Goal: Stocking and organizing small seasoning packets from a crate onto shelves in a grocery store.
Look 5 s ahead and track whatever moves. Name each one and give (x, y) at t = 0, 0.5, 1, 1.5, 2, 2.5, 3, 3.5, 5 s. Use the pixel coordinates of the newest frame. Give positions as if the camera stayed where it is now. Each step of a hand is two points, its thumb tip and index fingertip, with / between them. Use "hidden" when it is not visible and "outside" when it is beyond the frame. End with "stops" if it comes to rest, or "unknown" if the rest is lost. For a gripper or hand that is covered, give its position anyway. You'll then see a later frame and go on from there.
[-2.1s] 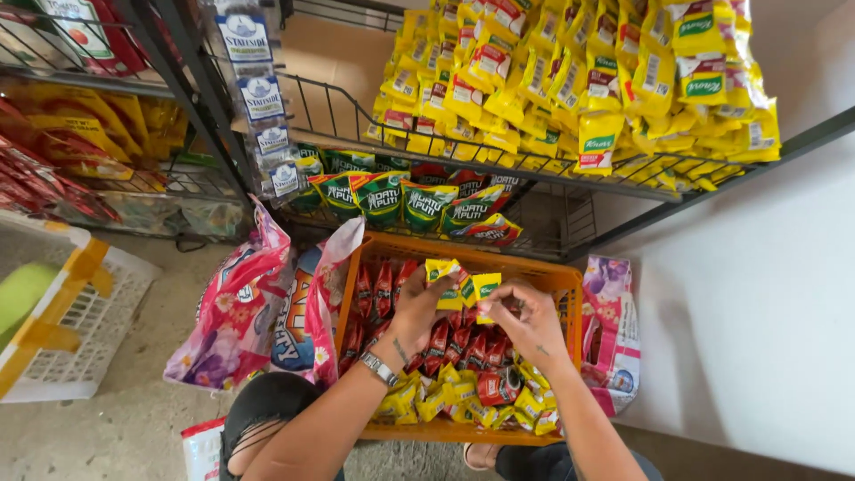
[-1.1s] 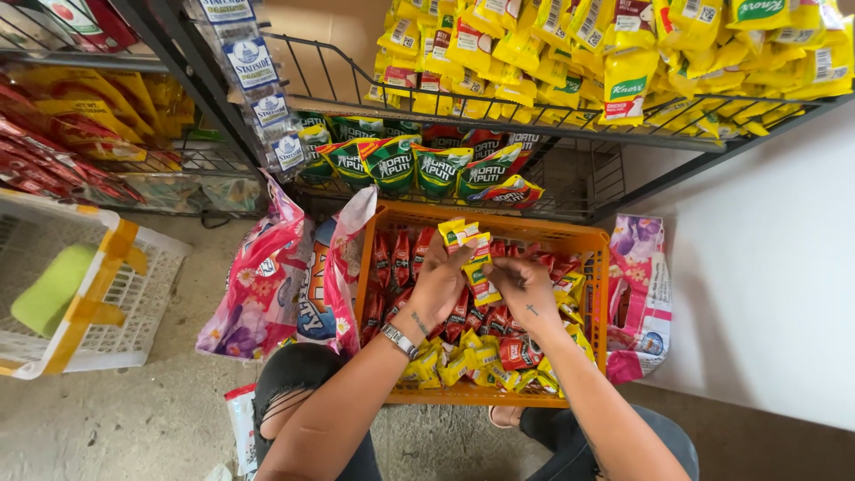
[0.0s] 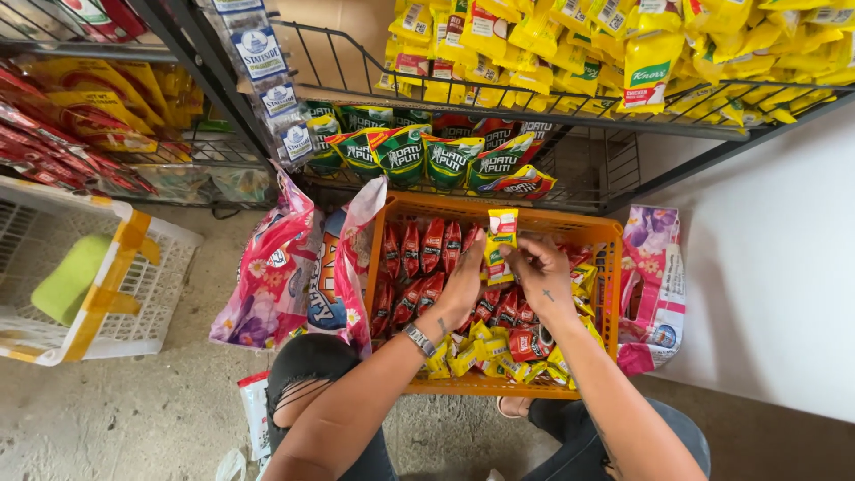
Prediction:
small bunch of yellow Knorr packets: (501, 247) (505, 245) (509, 190) outside outside outside hidden hidden hidden
left hand: (476, 240)/(480, 227) (500, 258)/(509, 252) (505, 217)/(515, 191) outside outside outside outside (477, 262)/(476, 221) (434, 218)/(457, 207)
right hand: (502, 252)/(504, 244) (509, 250)/(506, 242) (525, 214)/(525, 209) outside outside outside outside (503, 277)/(500, 265) (488, 274)/(478, 267)

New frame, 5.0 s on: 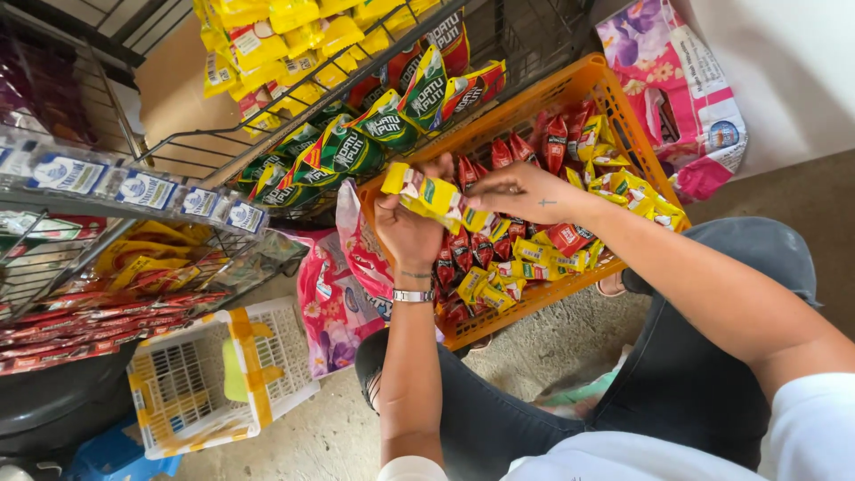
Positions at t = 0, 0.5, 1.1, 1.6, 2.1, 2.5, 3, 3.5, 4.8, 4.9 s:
strip of yellow Knorr packets: (438, 200) (447, 220) (438, 110) outside outside hidden hidden hidden hidden hidden
bundle of long yellow Knorr packet strips: hidden hidden hidden hidden hidden hidden (513, 285) (506, 206) (436, 215) (429, 216)
left hand: (392, 191)/(407, 166) (418, 196)/(455, 165) (449, 163)/(430, 112) outside outside (451, 192)/(423, 144) (509, 256)/(504, 223) (529, 252)/(511, 208) (411, 221)/(406, 190) (391, 221)/(385, 192)
right hand: (475, 207)/(469, 203) (472, 203)/(466, 165) (449, 109)/(456, 62) outside outside (473, 102)/(462, 98) (524, 264)/(517, 256) (508, 207)/(503, 183) (474, 229)/(474, 243) (471, 226)/(491, 246)

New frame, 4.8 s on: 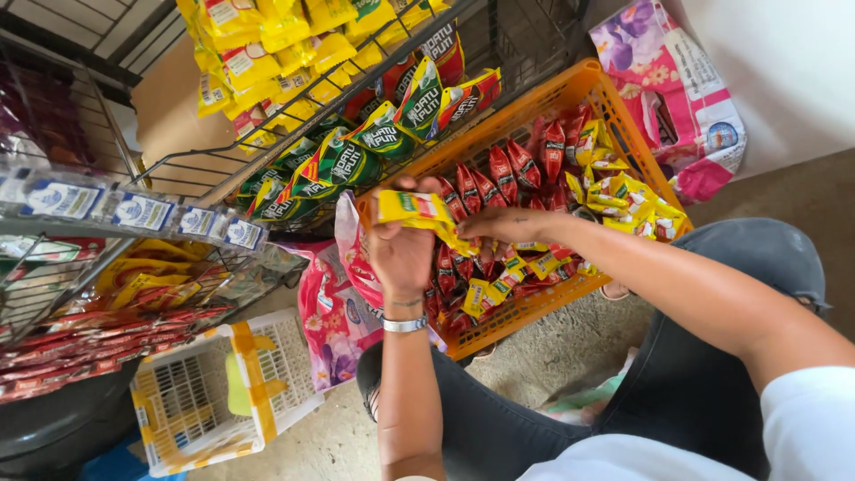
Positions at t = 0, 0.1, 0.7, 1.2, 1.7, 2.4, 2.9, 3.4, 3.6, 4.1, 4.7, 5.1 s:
bundle of long yellow Knorr packet strips: (422, 216) (416, 218) (516, 189) (517, 210) (506, 182) (478, 212) (513, 228) (519, 202) (521, 196) (513, 205) (471, 209) (446, 163)
left hand: (395, 222)/(389, 192) (375, 223)/(368, 195) (460, 199)/(463, 197) (539, 244)/(521, 194) (463, 225)/(450, 182) (461, 227)/(460, 196) (489, 251)/(471, 200) (475, 228)/(470, 198) (472, 230)/(472, 203) (474, 213)/(455, 214) (472, 209)/(438, 196) (467, 185)/(407, 160)
right hand: (462, 230)/(465, 244) (460, 226)/(481, 246) (512, 185)/(532, 173) (518, 192)/(541, 193) (560, 155)/(573, 152) (492, 203)/(482, 196) (502, 194)/(487, 207) (529, 163)/(506, 188) (534, 157)/(506, 179) (517, 179)/(494, 190) (479, 204)/(466, 185) (474, 187)/(454, 157)

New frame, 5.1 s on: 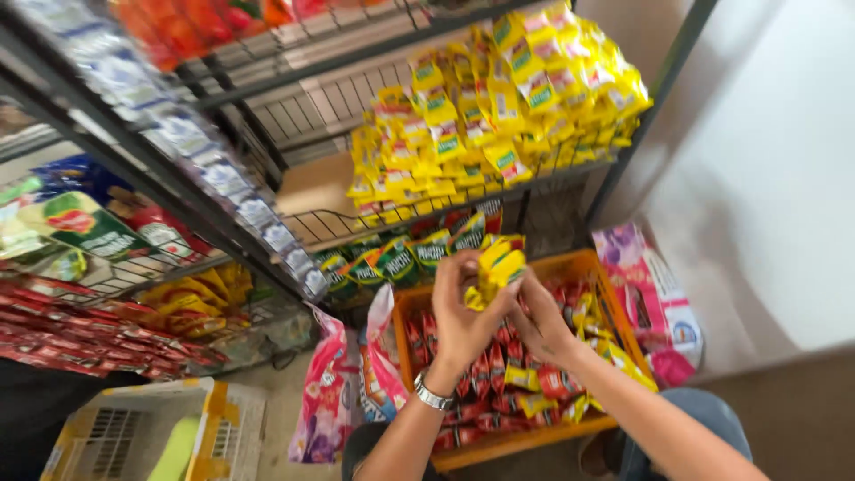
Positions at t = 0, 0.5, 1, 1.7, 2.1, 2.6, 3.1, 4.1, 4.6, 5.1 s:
bundle of long yellow Knorr packet strips: (497, 269) (482, 105) (462, 85) hidden hidden hidden hidden hidden hidden hidden
short yellow Knorr packet strips: (522, 379) (522, 379) (522, 379) (522, 379) (513, 369) (474, 314) (449, 329) (485, 323) (472, 282) (495, 95)
left hand: (509, 283)/(476, 256) (452, 100)/(451, 81) (497, 139)/(456, 92) (485, 388)/(476, 358) (496, 385)/(484, 350) (493, 331)/(493, 316) (450, 319)/(461, 320) (490, 328)/(493, 311) (498, 310)/(480, 268) (443, 163)/(429, 132)
right hand: (509, 293)/(500, 270) (493, 50)/(480, 65) (482, 41)/(485, 14) (537, 368)/(538, 362) (519, 377)/(521, 363) (499, 331)/(495, 335) (535, 440)/(532, 437) (496, 328)/(498, 312) (497, 274)/(504, 259) (507, 54)/(505, 47)

